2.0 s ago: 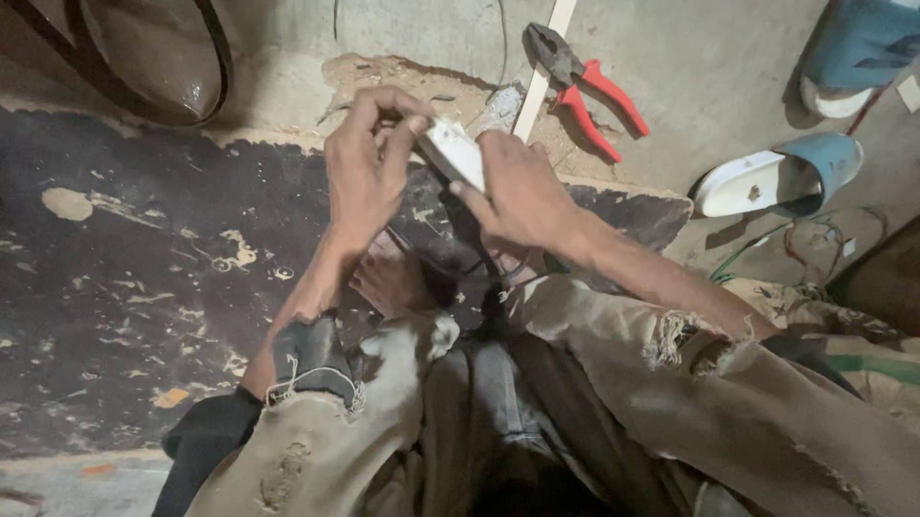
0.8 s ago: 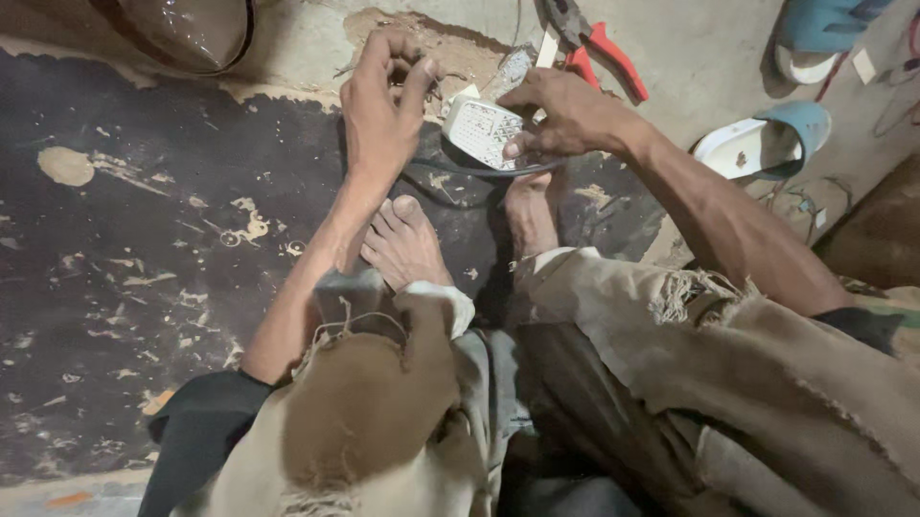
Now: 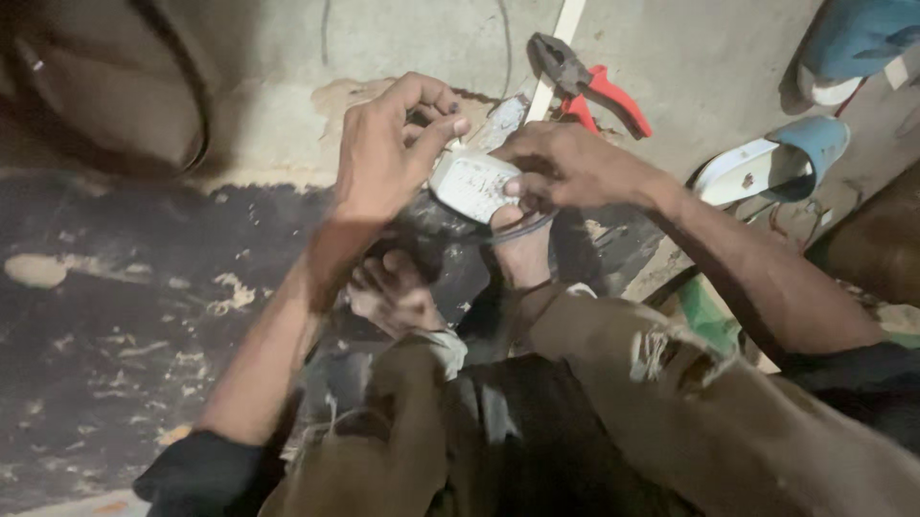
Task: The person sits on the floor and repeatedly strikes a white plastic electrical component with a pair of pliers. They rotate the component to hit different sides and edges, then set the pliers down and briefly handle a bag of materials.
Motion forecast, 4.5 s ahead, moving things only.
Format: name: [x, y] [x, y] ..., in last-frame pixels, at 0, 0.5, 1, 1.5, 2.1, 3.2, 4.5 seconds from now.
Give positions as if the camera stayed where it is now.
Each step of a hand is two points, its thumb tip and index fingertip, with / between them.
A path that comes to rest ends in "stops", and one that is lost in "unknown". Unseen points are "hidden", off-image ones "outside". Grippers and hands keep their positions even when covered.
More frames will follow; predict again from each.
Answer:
red-handled pliers: [578, 86] [576, 85] [593, 86] [619, 91] [593, 123] [549, 166] [565, 166]
left hand: [458, 121]/[451, 109] [460, 129]/[456, 138] [478, 138]/[473, 138] [489, 138]/[483, 137] [477, 126]/[473, 137] [470, 170]/[463, 157] [468, 175]/[466, 162]
right hand: [504, 193]/[482, 162] [564, 126]/[606, 66] [605, 159]/[596, 121] [621, 213]/[604, 125] [614, 215]/[591, 135] [637, 233]/[588, 154] [623, 246]/[589, 157]

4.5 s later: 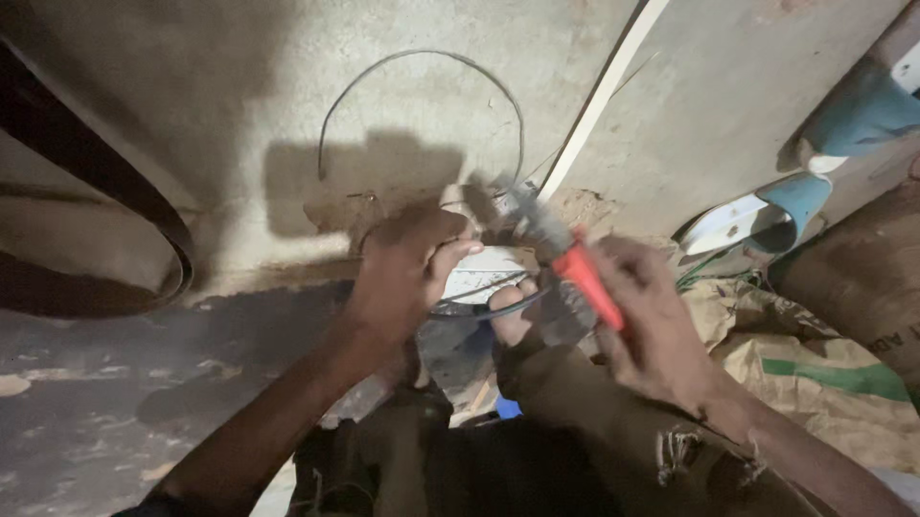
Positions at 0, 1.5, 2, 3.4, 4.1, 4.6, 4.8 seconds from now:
red-handled pliers: [566, 254] [608, 228] [641, 212] [472, 186] [531, 206] [552, 206] [562, 199]
left hand: [464, 245]/[463, 230] [459, 226]/[463, 226] [452, 202]/[448, 191] [418, 212]/[410, 207] [416, 227]/[428, 214] [446, 211]/[442, 213] [467, 218]/[459, 216]
right hand: [614, 322]/[589, 242] [632, 309]/[617, 232] [674, 284]/[663, 192] [539, 240]/[488, 178] [586, 271]/[542, 206] [619, 276]/[578, 213] [623, 272]/[583, 201]

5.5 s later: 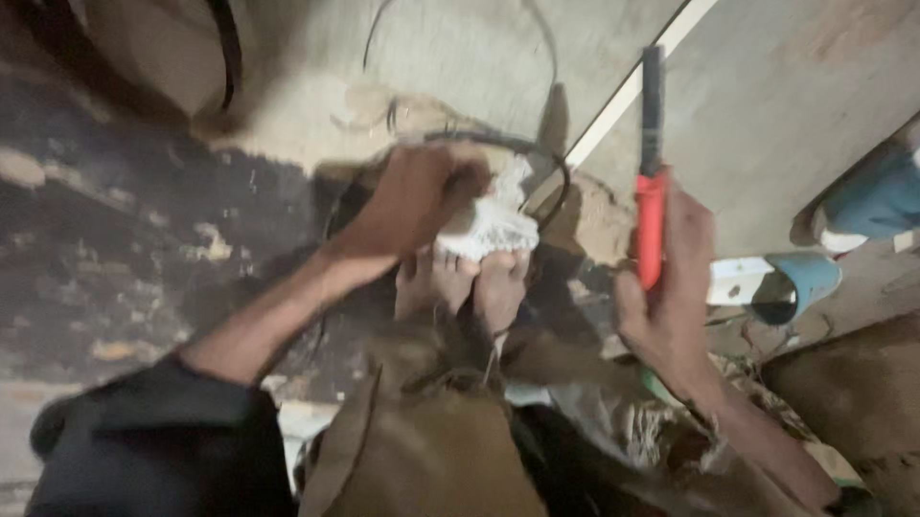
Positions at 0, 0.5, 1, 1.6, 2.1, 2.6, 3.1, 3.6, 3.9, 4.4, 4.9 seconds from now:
red-handled pliers: [651, 180] [600, 190] [573, 193] [592, 174] [538, 198] [545, 159] [544, 160] [506, 220] [517, 206] [564, 170] [514, 212]
left hand: [483, 180]/[469, 186] [468, 180]/[469, 179] [470, 178]/[473, 177] [473, 186]/[469, 182] [470, 191]/[465, 175] [468, 184]/[461, 178] [467, 184]/[462, 179] [462, 190]/[461, 177] stops
right hand: [602, 280]/[599, 225] [589, 278]/[585, 203] [593, 266]/[585, 194] [603, 271]/[580, 180] [596, 258]/[582, 183] [618, 259]/[576, 161] [621, 254]/[579, 159] [596, 275]/[562, 193] [596, 266]/[571, 179] [603, 264]/[578, 184] [602, 282]/[557, 192]

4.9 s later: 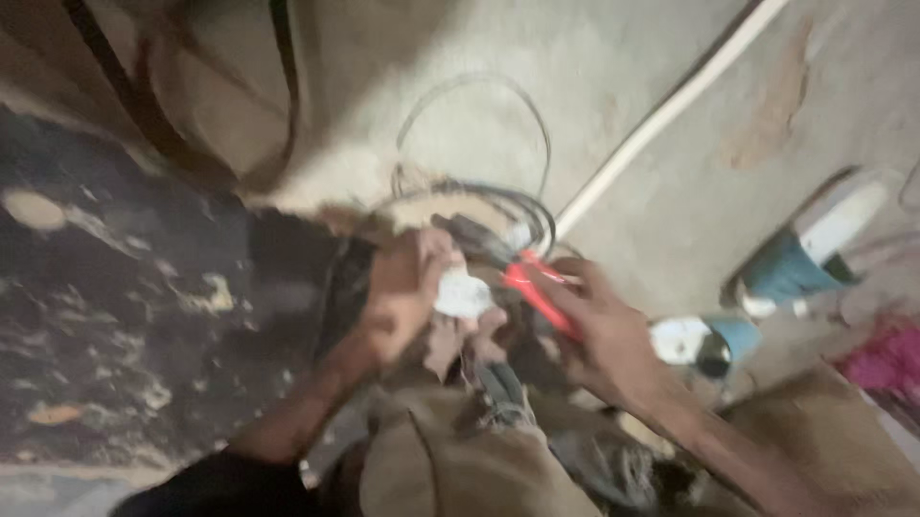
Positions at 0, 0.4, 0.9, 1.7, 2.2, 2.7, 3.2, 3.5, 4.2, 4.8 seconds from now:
white plastic electrical component with black cord: [463, 294] [463, 294] [463, 294] [463, 294] [454, 284] [515, 328] [540, 355] [556, 358] [560, 368] [559, 324]
red-handled pliers: [519, 270] [569, 224] [565, 232] [649, 189] [625, 203] stops
left hand: [454, 255]/[449, 250] [459, 283]/[461, 250] [459, 276]/[456, 250] [415, 234]/[419, 202] [431, 281]/[436, 250] [482, 337]/[489, 306] [485, 355]/[510, 338] [535, 391]/[531, 307] [555, 436]/[570, 264] [594, 376]/[582, 255]
right hand: [581, 335]/[543, 255] [586, 324]/[557, 260] [580, 327]/[553, 251] [643, 264]/[654, 186] [478, 300]/[481, 253] [523, 326]/[525, 302] [558, 343]/[563, 331] [547, 366]/[574, 309] [591, 347]/[569, 260] [547, 279]/[536, 246]

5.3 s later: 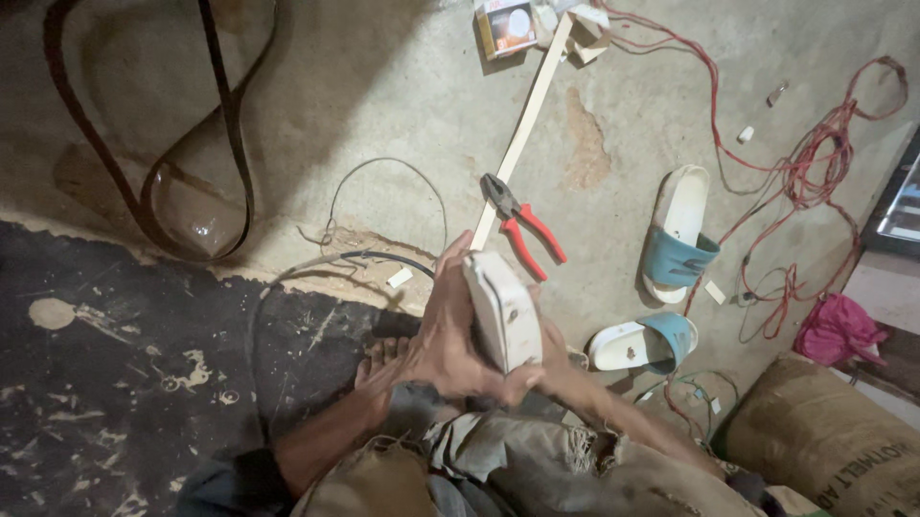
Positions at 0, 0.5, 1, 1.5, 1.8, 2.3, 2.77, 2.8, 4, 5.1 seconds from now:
white plastic electrical component with black cord: [503, 310] [494, 339] [427, 320] [426, 309] [342, 327] [368, 357] [384, 366] [388, 364] [364, 365] [372, 390]
red-handled pliers: [515, 217] [515, 217] [515, 213] [528, 218] [533, 340] [525, 370] [530, 366] [529, 365] [515, 364] [519, 376]
left hand: [536, 379]/[495, 253] [498, 339]/[469, 294] [480, 354]/[430, 290] [420, 307]/[378, 279] [386, 359]/[322, 304] [391, 352]/[339, 317] [377, 349]/[344, 335] [383, 350]/[346, 336] [394, 366]/[330, 323] [345, 356]/[334, 355]
right hand: [498, 334]/[500, 290] [490, 349]/[498, 304] [489, 301]/[502, 240] [536, 248]/[531, 239] [552, 370]/[532, 354] [560, 420]/[540, 391] [562, 392]/[542, 349] [563, 389]/[542, 341] [552, 406]/[532, 376] [561, 398]/[541, 337]

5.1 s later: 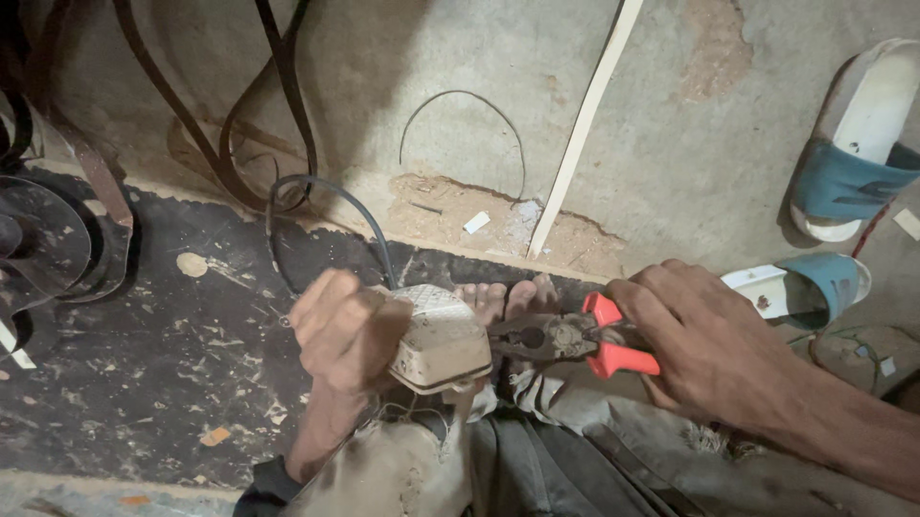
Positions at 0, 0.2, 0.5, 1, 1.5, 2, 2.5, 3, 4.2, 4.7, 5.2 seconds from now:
white plastic electrical component with black cord: [437, 339] [134, 356] [353, 326] [432, 330] [461, 338] [478, 341] [441, 335] [491, 300] [430, 270] [422, 276] [426, 257]
red-handled pliers: [591, 336] [699, 287] [644, 263] [593, 350] [616, 339] [630, 325] [719, 235] [645, 253] [610, 258] stops
left hand: [413, 305]/[401, 305] [476, 297]/[476, 291] [461, 293]/[435, 274] [442, 327]/[403, 294] [451, 332]/[417, 309] [469, 350]/[430, 322] [438, 321]/[408, 320] [465, 286]/[442, 301] [395, 224]/[393, 222] [362, 232]/[397, 223] [366, 216]/[403, 210]
right hand: [647, 358]/[627, 291] [670, 310]/[675, 271] [643, 321]/[663, 307] [630, 401]/[635, 377] [653, 387]/[637, 353] [671, 348]/[647, 299] [693, 277]/[698, 244] [649, 301]/[646, 271] [622, 305]/[618, 285] [619, 306]/[616, 289] [623, 305]/[617, 276]

